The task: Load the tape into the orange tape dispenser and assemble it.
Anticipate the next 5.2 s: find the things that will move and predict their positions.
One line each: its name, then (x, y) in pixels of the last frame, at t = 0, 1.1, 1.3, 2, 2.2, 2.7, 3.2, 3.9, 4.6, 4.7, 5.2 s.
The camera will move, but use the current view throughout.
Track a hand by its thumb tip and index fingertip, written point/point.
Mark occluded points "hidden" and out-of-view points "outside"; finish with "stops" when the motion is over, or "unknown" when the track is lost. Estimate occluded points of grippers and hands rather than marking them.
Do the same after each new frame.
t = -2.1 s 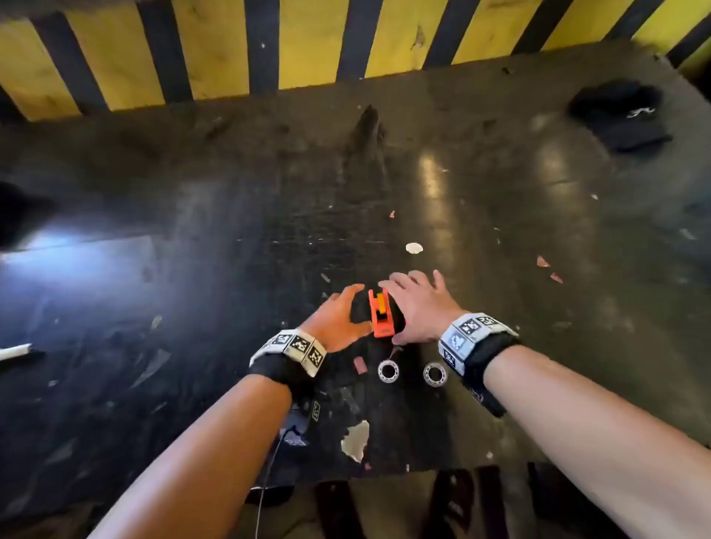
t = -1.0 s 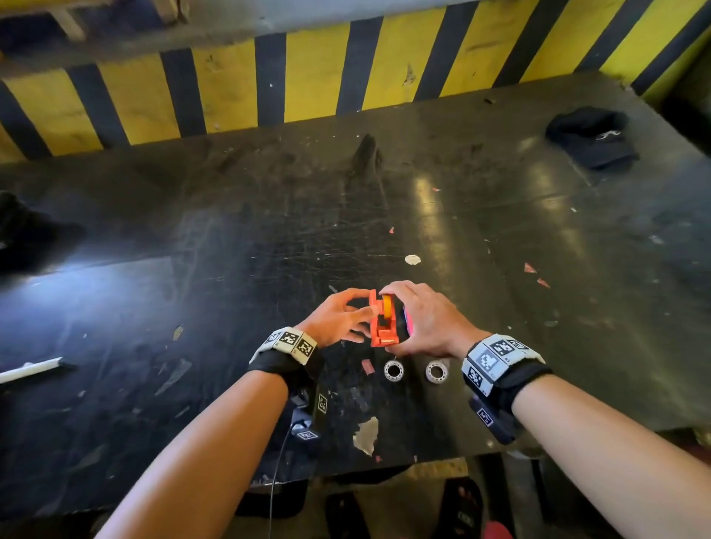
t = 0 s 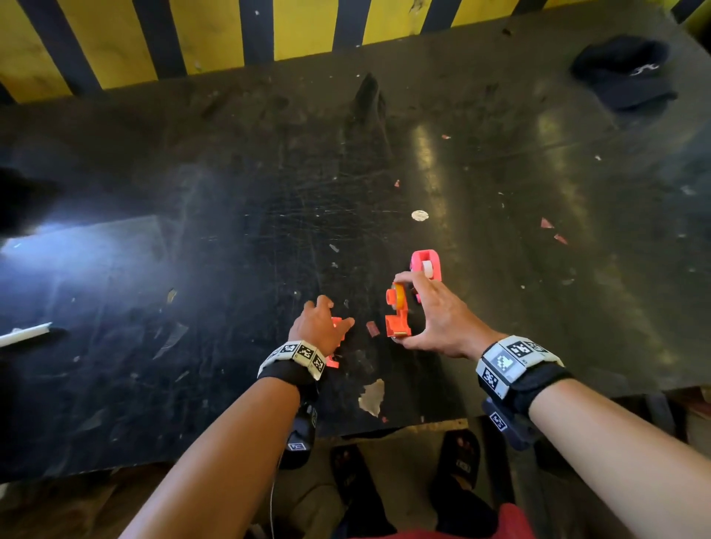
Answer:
orange tape dispenser body: (399, 312) (421, 291) (422, 299) (440, 302) (444, 300) (430, 262) (418, 269) (418, 290) (419, 293) (418, 290) (418, 287)
orange dispenser side plate: (334, 342) (341, 338) (341, 338) (341, 338) (341, 338) (341, 338) (341, 338) (333, 342) (385, 284) (394, 280) (401, 281)
yellow tape roll: (400, 297) (376, 343) (378, 351) (376, 354) stops
clear tape roll: (400, 332) (400, 332) (400, 332) (405, 328) (404, 322) (402, 245) (404, 249) (410, 271) (412, 274) (412, 270) (412, 265)
left hand: (351, 316)/(332, 303) (377, 355)/(375, 333) (378, 359)/(374, 330) (413, 334)/(392, 311) (413, 323)/(397, 311) (401, 262)/(400, 232) (398, 259)/(401, 238) (341, 312)/(332, 295) (390, 276)/(389, 250) (396, 272)/(398, 244) (403, 269)/(399, 239)
right hand: (398, 340)/(398, 282) (417, 323)/(417, 259) (419, 331)/(417, 262) (437, 333)/(440, 262) (439, 333)/(442, 261) (429, 297)/(427, 225) (412, 301)/(412, 221) (412, 321)/(411, 260) (413, 324)/(411, 261) (412, 323)/(411, 257) (409, 319)/(410, 252)

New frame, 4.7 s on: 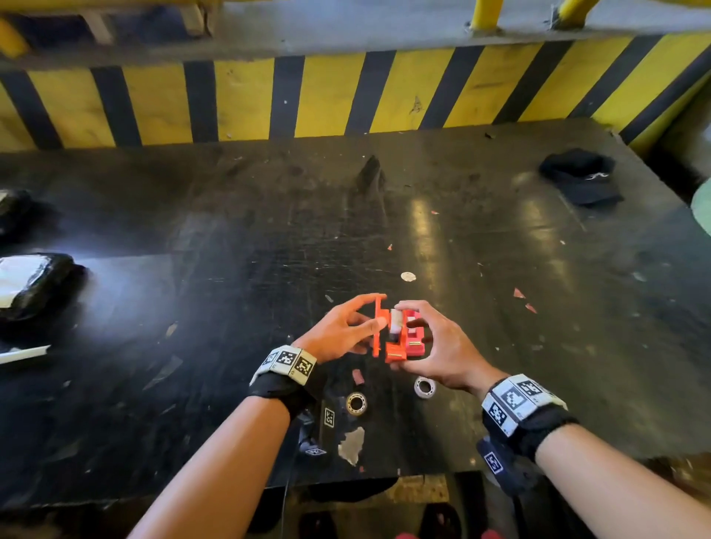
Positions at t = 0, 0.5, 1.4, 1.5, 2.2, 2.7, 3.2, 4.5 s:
orange tape dispenser body: (400, 339) (400, 336) (406, 346) (406, 345) (414, 340) (421, 344) (420, 347) (420, 336)
orange dispenser side plate: (379, 326) (384, 327) (394, 347) (394, 349) (403, 339) (412, 345) (411, 350) (412, 329)
clear tape roll: (396, 321) (396, 316) (401, 330) (402, 330) (412, 324) (417, 328) (416, 331) (414, 325)
left hand: (382, 321)/(386, 298) (388, 319)/(386, 294) (396, 328)/(392, 314) (407, 340)/(404, 321) (395, 330)/(394, 317) (406, 338)/(404, 324) (420, 338)/(414, 316) (413, 357)/(416, 353)
right hand: (393, 368)/(396, 309) (390, 364)/(395, 305) (400, 375)/(404, 316) (400, 376)/(403, 316) (403, 371)/(412, 310) (410, 376)/(418, 311) (411, 380)/(414, 317) (408, 370)/(414, 313)

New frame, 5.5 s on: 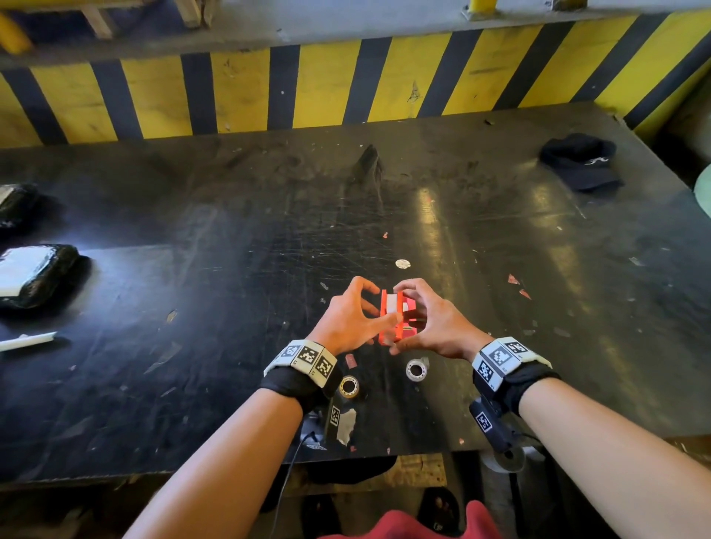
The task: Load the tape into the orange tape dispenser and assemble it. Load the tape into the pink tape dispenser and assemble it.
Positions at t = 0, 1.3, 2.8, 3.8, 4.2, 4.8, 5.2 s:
orange tape dispenser body: (399, 318) (404, 330) (377, 310) (383, 309) stops
orange dispenser side plate: (383, 313) (387, 328) (368, 308) hidden hidden hidden hidden
pink tape dispenser: (409, 319) (409, 319) (412, 304) (404, 325) (416, 313) (408, 312) (410, 312)
clear tape roll: (391, 303) (397, 318) hidden hidden hidden hidden hidden
clear tape roll: hidden hidden (415, 289) (408, 305) (400, 302) (389, 311) (401, 309)
left hand: (399, 318)/(380, 292) (390, 359)/(391, 304) (386, 291)/(389, 275) (410, 318)/(405, 296) (401, 317)/(398, 298) (391, 330)/(387, 310) (402, 326)/(398, 308)
right hand: (389, 352)/(394, 292) (402, 366)/(394, 291) (413, 338)/(415, 277) (409, 357)/(407, 292) (418, 342)/(416, 288) (405, 315)/(407, 297) (407, 317)/(408, 318)

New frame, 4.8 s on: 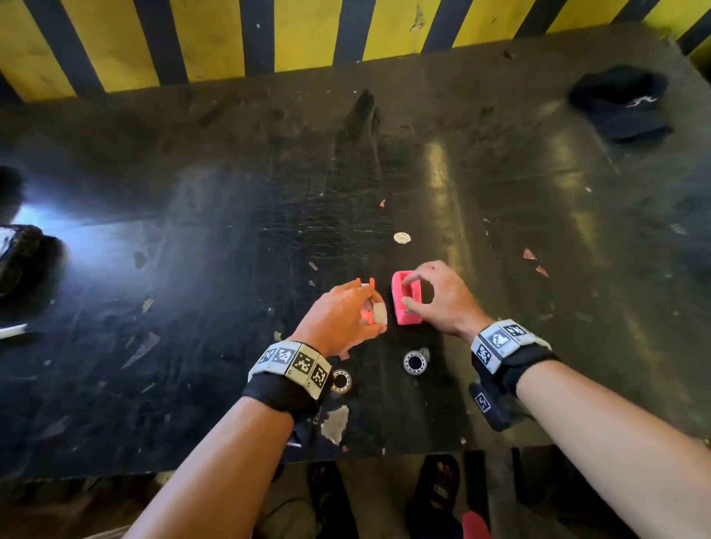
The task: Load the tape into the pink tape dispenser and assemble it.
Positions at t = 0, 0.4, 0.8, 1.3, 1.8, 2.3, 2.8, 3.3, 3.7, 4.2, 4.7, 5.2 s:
clear tape roll: (414, 362) (414, 362) (414, 362) (414, 362) (414, 362) (414, 362) (423, 356) (420, 306) (414, 307) (409, 308) (401, 298) (400, 292)
clear tape roll: (379, 313) (393, 309) (396, 310) (395, 316) (388, 330) (400, 380) stops
small clear plastic spindle: hidden hidden (406, 310) (404, 315) (419, 321) (433, 339) (459, 346) (444, 309) (423, 307) (419, 309) (409, 300) (407, 295)
left hand: (385, 326)/(381, 302) (396, 324)/(393, 300) (399, 321)/(400, 302) (396, 327)/(400, 307) (390, 346)/(387, 321) (407, 391)/(392, 361) (431, 360)/(413, 343) (417, 324)/(418, 293) (415, 323)/(415, 291) (410, 322)/(409, 292) (401, 314)/(397, 289) (402, 305)/(401, 280)
right hand: (402, 304)/(405, 282) (403, 311)/(405, 311) (405, 308)/(407, 313) (403, 316)/(406, 310) (423, 327)/(426, 321) (437, 342)/(436, 335) (461, 345)/(461, 339) (453, 310)/(447, 305) (427, 309)/(424, 299) (427, 308)/(421, 302) (420, 335)/(416, 266) (414, 338)/(408, 272)

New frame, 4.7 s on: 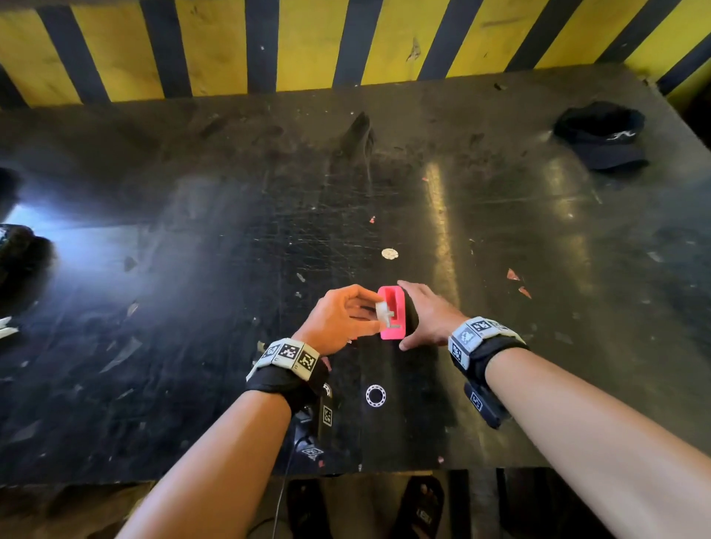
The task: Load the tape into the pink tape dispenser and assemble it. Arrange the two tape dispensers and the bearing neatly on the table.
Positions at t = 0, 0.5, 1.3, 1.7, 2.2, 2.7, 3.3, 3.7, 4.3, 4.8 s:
pink tape dispenser: (392, 312) (393, 317) (397, 302) (392, 306) (395, 309) (402, 311) (404, 311) (406, 303) (393, 309) (387, 311)
clear tape roll: (382, 312) (382, 305) (396, 289) (391, 294) (394, 295) (402, 300) (403, 300) (405, 295) (391, 300) (388, 303)
small clear plastic spindle: (390, 315) (388, 309) (401, 294) (396, 298) hidden hidden hidden hidden hidden hidden
left hand: (381, 328)/(378, 303) (383, 320)/(383, 295) (395, 303)/(399, 275) (391, 310)/(394, 278) (394, 309)/(392, 283) (394, 303)/(400, 298) (393, 336)/(400, 331) (396, 341)/(407, 331) (323, 381)/(326, 358) (322, 401)/(326, 377)
right hand: (401, 351)/(401, 282) (394, 353)/(392, 287) (394, 342)/(400, 267) (391, 346)/(395, 267) (395, 347)/(400, 284) (397, 352)/(402, 284) (396, 350)/(406, 286) (400, 346)/(411, 283) (396, 340)/(397, 292) (390, 346)/(390, 290)

